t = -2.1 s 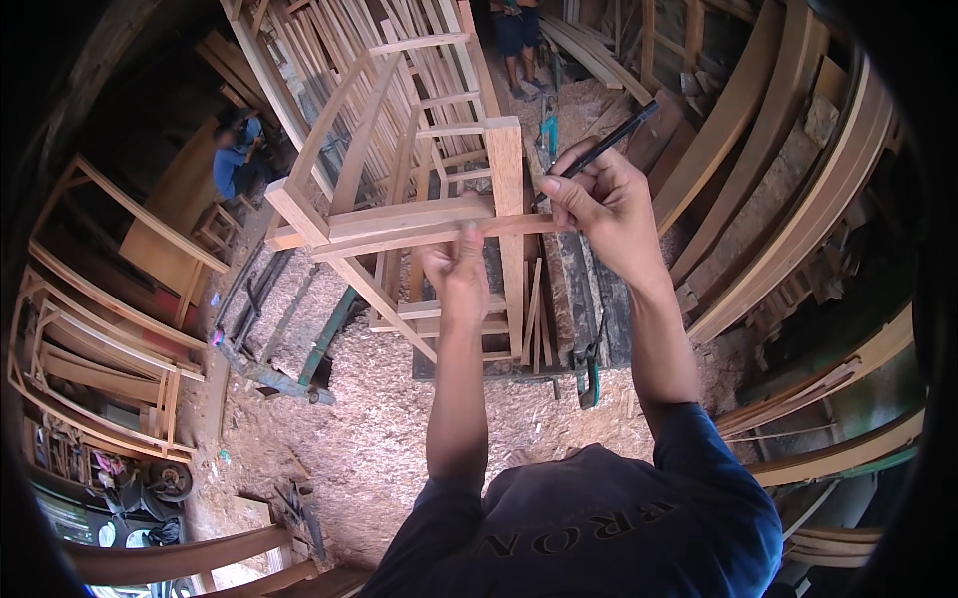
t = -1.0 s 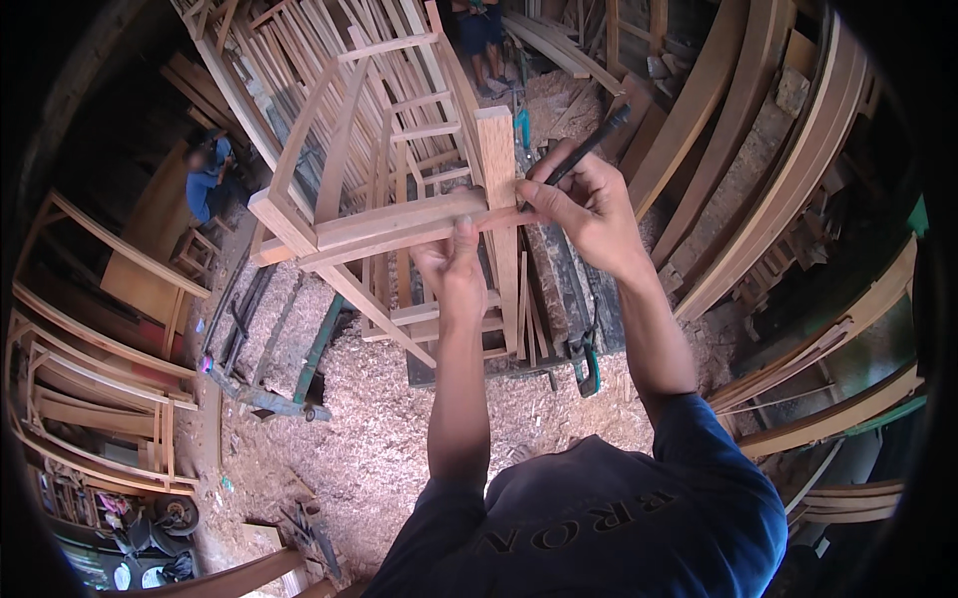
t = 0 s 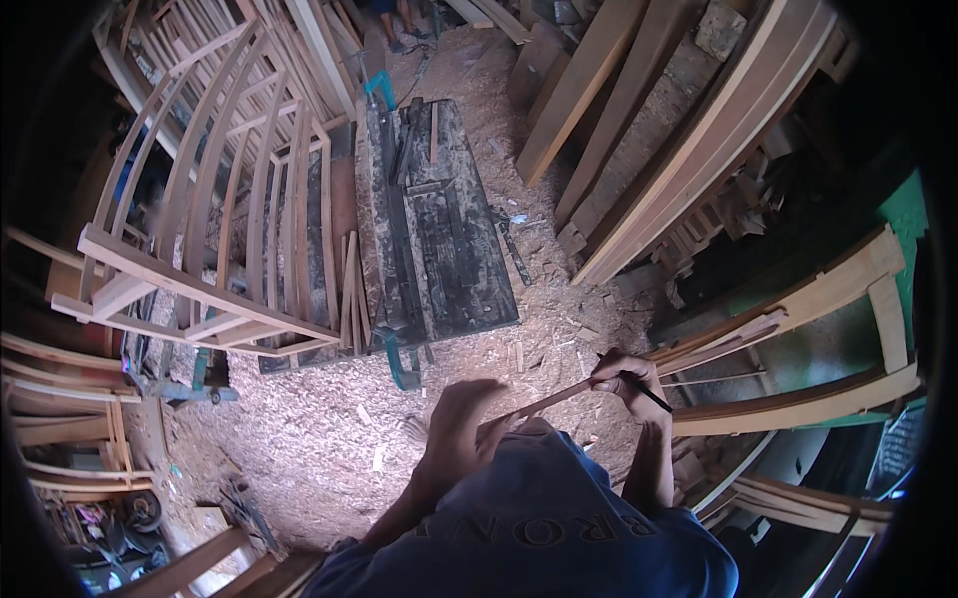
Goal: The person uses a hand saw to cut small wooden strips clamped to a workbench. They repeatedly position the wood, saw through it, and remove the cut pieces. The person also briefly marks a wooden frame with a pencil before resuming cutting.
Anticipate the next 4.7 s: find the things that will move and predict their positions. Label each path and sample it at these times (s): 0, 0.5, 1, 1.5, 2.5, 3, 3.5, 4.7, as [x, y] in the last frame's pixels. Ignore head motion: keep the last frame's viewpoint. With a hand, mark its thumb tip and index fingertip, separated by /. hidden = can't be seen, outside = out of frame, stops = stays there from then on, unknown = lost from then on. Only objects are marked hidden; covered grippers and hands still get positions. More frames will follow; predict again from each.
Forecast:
reddish wooden strip: [542, 404] [509, 295] [423, 210] [444, 279] [460, 201] [460, 174] [454, 135] [440, 124]
pale reddish wooden strip: [434, 135] [434, 135] [434, 135] [434, 141] [436, 234] stops
black pencil: [647, 393] [621, 284] [434, 199] [434, 199] [434, 199] [434, 199] [434, 199] hidden
dark hand saw: [404, 142] [404, 142] [404, 142] [404, 142] [404, 142] [404, 147] [422, 107] [437, 54]
left hand: [501, 418]/[494, 400] [515, 303]/[515, 301] [430, 211]/[425, 213] [466, 284]/[452, 294] [483, 200]/[468, 207] [471, 180]/[463, 182] [460, 138]/[453, 140] [435, 113]/[430, 114]
right hand: [594, 387]/[594, 378] [614, 311]/[609, 308] [482, 242]/[463, 233] [444, 142]/[429, 145] [438, 222]/[426, 230] [430, 123]/[410, 128] [458, 93]/[447, 95] [480, 63]/[463, 64]

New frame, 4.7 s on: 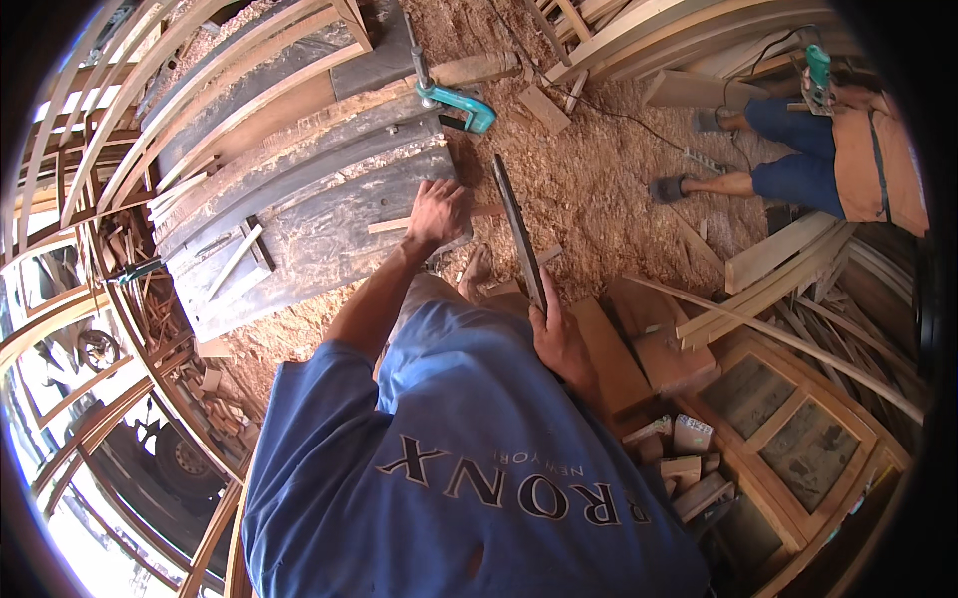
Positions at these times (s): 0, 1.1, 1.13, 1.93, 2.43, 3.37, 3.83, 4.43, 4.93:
dark hand saw: [519, 235] [488, 206] [487, 208] [477, 191] [487, 219] [484, 206] [485, 206] [486, 214] [477, 197]
left hand: [466, 207]/[468, 196] [481, 225]/[484, 224] [481, 224]/[484, 224] [481, 221]/[487, 219] [478, 223]/[481, 218] [474, 236]/[484, 206] [469, 226]/[479, 202] [478, 231]/[479, 205] [477, 236]/[481, 208]
right hand: [535, 308]/[547, 270] [515, 308]/[519, 266] [515, 308]/[519, 266] [509, 292]/[515, 249] [518, 322]/[521, 273] [515, 307]/[519, 259] [523, 316]/[523, 264] [524, 299]/[521, 245] [524, 294]/[520, 242]

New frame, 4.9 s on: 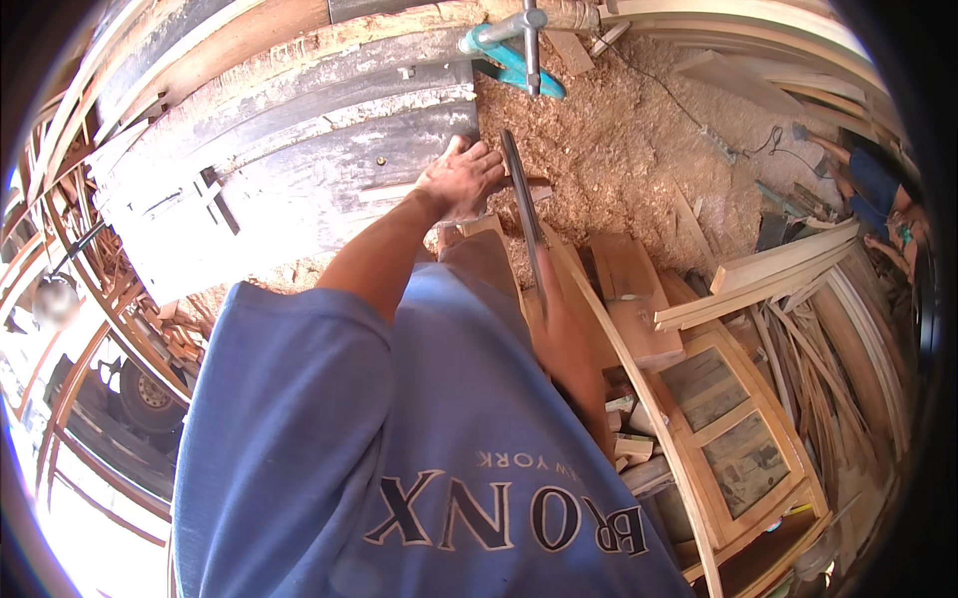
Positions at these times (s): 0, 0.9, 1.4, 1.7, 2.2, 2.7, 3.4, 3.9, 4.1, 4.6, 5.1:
reddish wooden strip: [454, 188] [448, 185] [452, 189] [453, 189] [454, 189] [454, 189] [425, 178] [315, 270] [226, 244] [204, 203] [218, 152]
dark hand saw: [525, 214] [525, 221] [518, 199] [516, 201] [519, 206] [524, 239] [560, 205] [504, 204] [362, 167] [280, 171] [245, 190]
left hand: [484, 202]/[494, 169] [482, 211]/[492, 168] [480, 206]/[493, 176] [471, 221]/[490, 180] [472, 218]/[493, 176] [468, 214]/[491, 174] [476, 195]/[509, 177] [266, 259]/[246, 250] [181, 279]/[180, 271] [163, 231]/[165, 224] [180, 173]/[187, 163]
right hand: [541, 308]/[548, 247] [542, 318]/[549, 260] [514, 296]/[532, 247] [520, 303]/[535, 249] [521, 294]/[536, 239] [519, 303]/[540, 248] [543, 252]/[555, 232] [532, 262]/[540, 232] [447, 203]/[445, 169] [315, 192]/[310, 165] [256, 134]/[258, 119]

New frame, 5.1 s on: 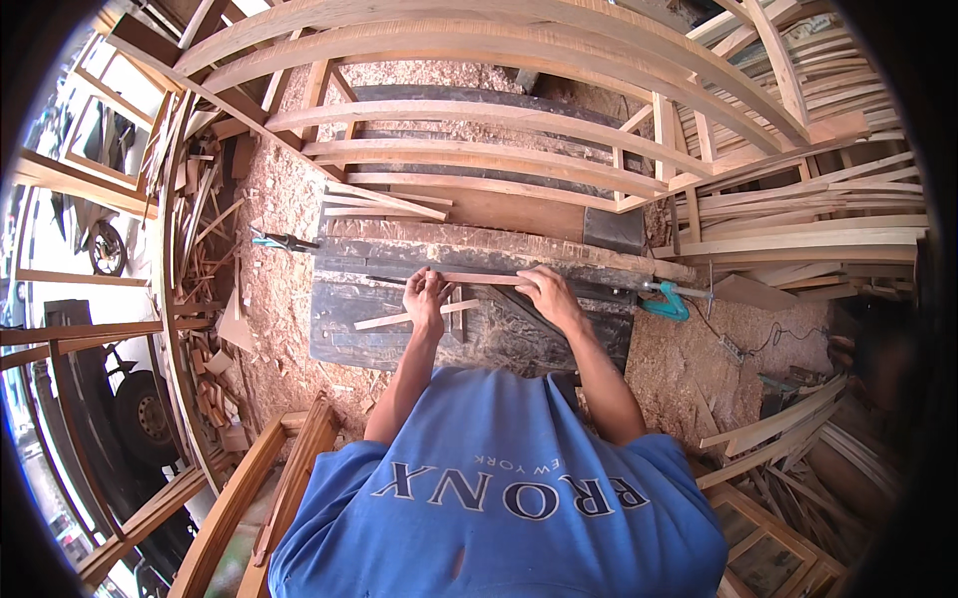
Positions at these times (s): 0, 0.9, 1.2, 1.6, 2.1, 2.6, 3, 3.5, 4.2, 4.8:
reddish wooden strip: [476, 278] [429, 314] [410, 315] [418, 311] [417, 302] [410, 308] [427, 300] [443, 297] [491, 344] [396, 373]
pale reddish wooden strip: [416, 315] [416, 315] [416, 315] [398, 302] [407, 302] [392, 307] [413, 299] [429, 289] [503, 337] [397, 365]
left hand: [432, 271]/[428, 267] [374, 332]/[361, 325] [401, 329]/[404, 335] [418, 300]/[418, 298] [420, 286]/[409, 282] [418, 289]/[400, 288] [423, 290]/[429, 276] [443, 292]/[452, 280] [491, 354]/[501, 350] [403, 370]/[400, 370]
right hand: [521, 285]/[522, 275] [483, 304]/[482, 294] [460, 307]/[453, 298] [465, 322]/[462, 310] [483, 333]/[479, 308] [470, 350]/[465, 325] [480, 348]/[469, 325] [485, 355]/[476, 337] [519, 320]/[516, 304] [456, 306]/[452, 296]

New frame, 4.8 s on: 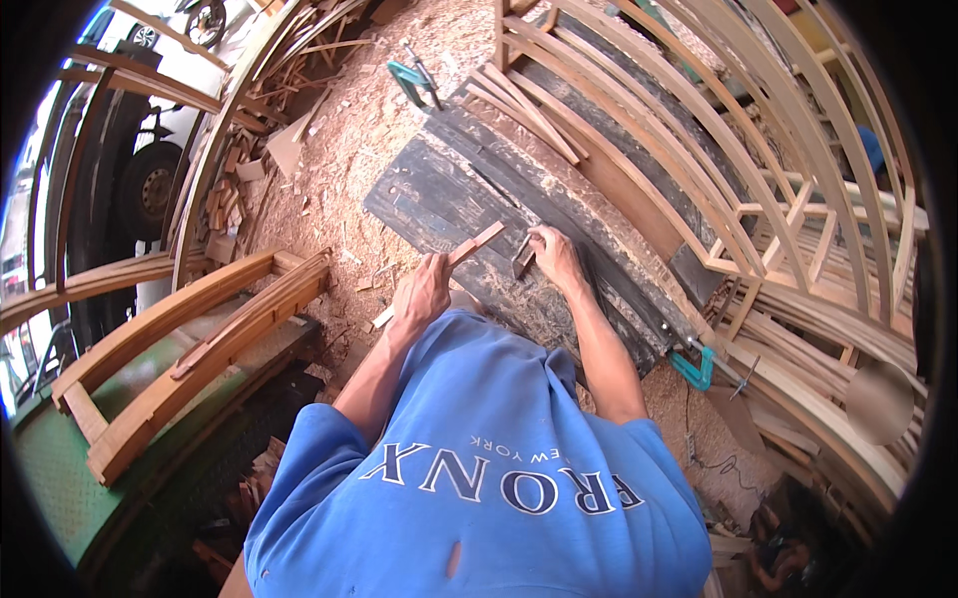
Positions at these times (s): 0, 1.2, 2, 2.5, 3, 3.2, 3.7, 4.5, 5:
reddish wooden strip: [442, 266] [462, 289] [499, 289] [449, 311] [496, 286] [520, 280] [457, 205] [472, 193] [472, 193]
pale reddish wooden strip: [452, 259] [487, 363] [590, 369] [494, 334] [557, 303] [583, 312] [577, 312] [611, 370] [665, 449]
black pencil: [501, 194] [573, 249] [607, 275] [518, 214] [501, 191] [501, 191] [501, 191] [501, 191] hidden
dark hand saw: [587, 281] [587, 281] [587, 281] [587, 281] [587, 281] [587, 281] [587, 281] [623, 348] [647, 468]
left hand: [452, 267]/[447, 266] [479, 298]/[482, 282] [510, 300]/[514, 291] [462, 318]/[469, 306] [516, 298]/[518, 291] [533, 289]/[544, 281] [473, 220]/[486, 205] [550, 327]/[558, 323] [599, 384]/[609, 378]
right hand: [530, 244]/[530, 233] [554, 263]/[548, 267] [582, 277]/[578, 274] [532, 240]/[541, 231] [583, 327]/[593, 316] [573, 324]/[573, 317] [569, 333]/[563, 335] [592, 392]/[612, 382] [583, 479]/[588, 471]

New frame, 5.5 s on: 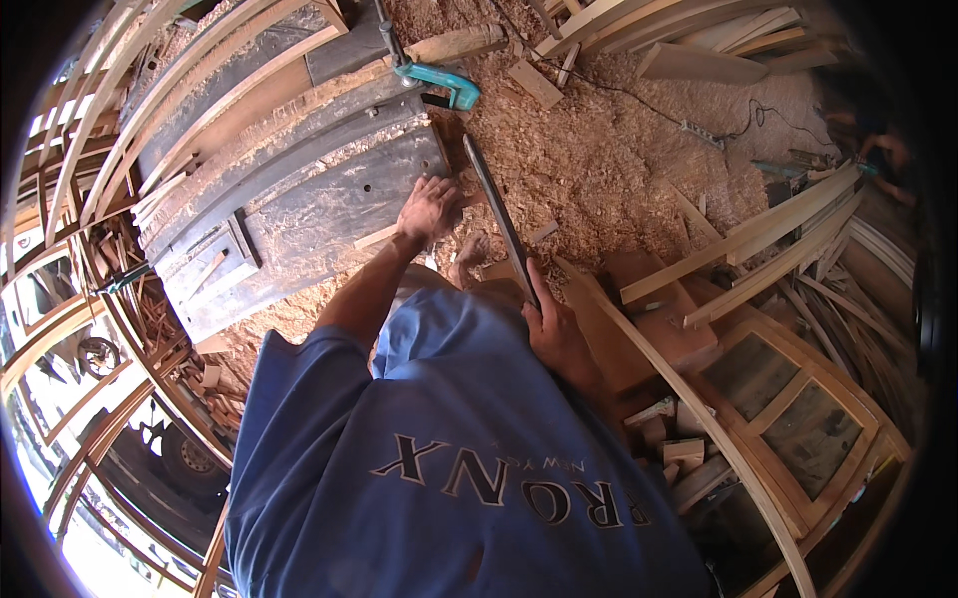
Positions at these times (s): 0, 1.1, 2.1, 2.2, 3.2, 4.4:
pale reddish wooden strip: [421, 223] [437, 223] [442, 227] [441, 226] [456, 204] [455, 204]
dark hand saw: [503, 221] [479, 216] [474, 216] [478, 222] [492, 228] [489, 225]
right hand: [528, 306]/[538, 260] [523, 300]/[522, 253] [518, 306]/[517, 253] [518, 307]/[517, 254] [518, 325]/[518, 272] [511, 307]/[510, 256]

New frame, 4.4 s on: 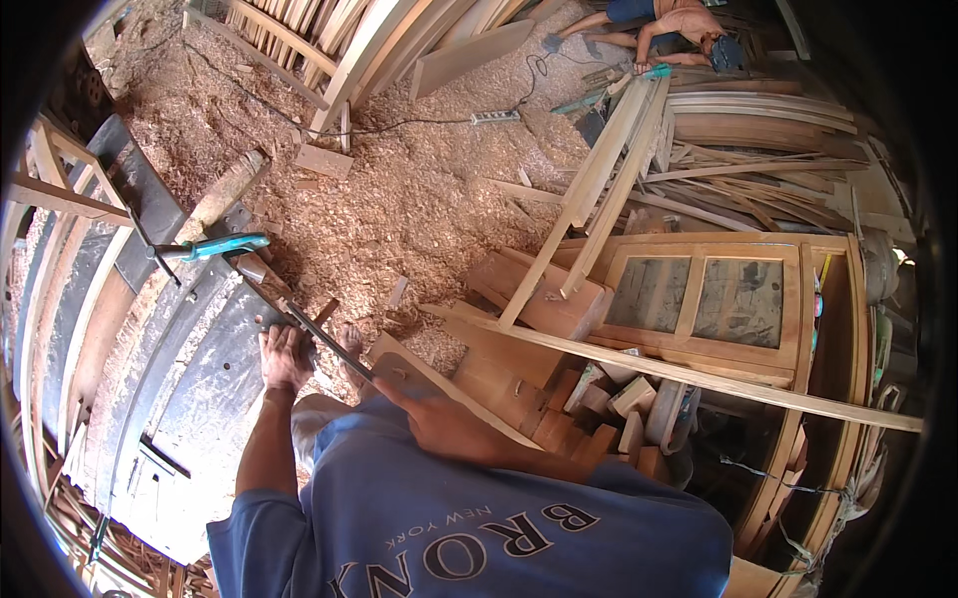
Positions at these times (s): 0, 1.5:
pale reddish wooden strip: [304, 332] [304, 361]
left hand: [305, 340]/[302, 336] [326, 359]/[315, 334]

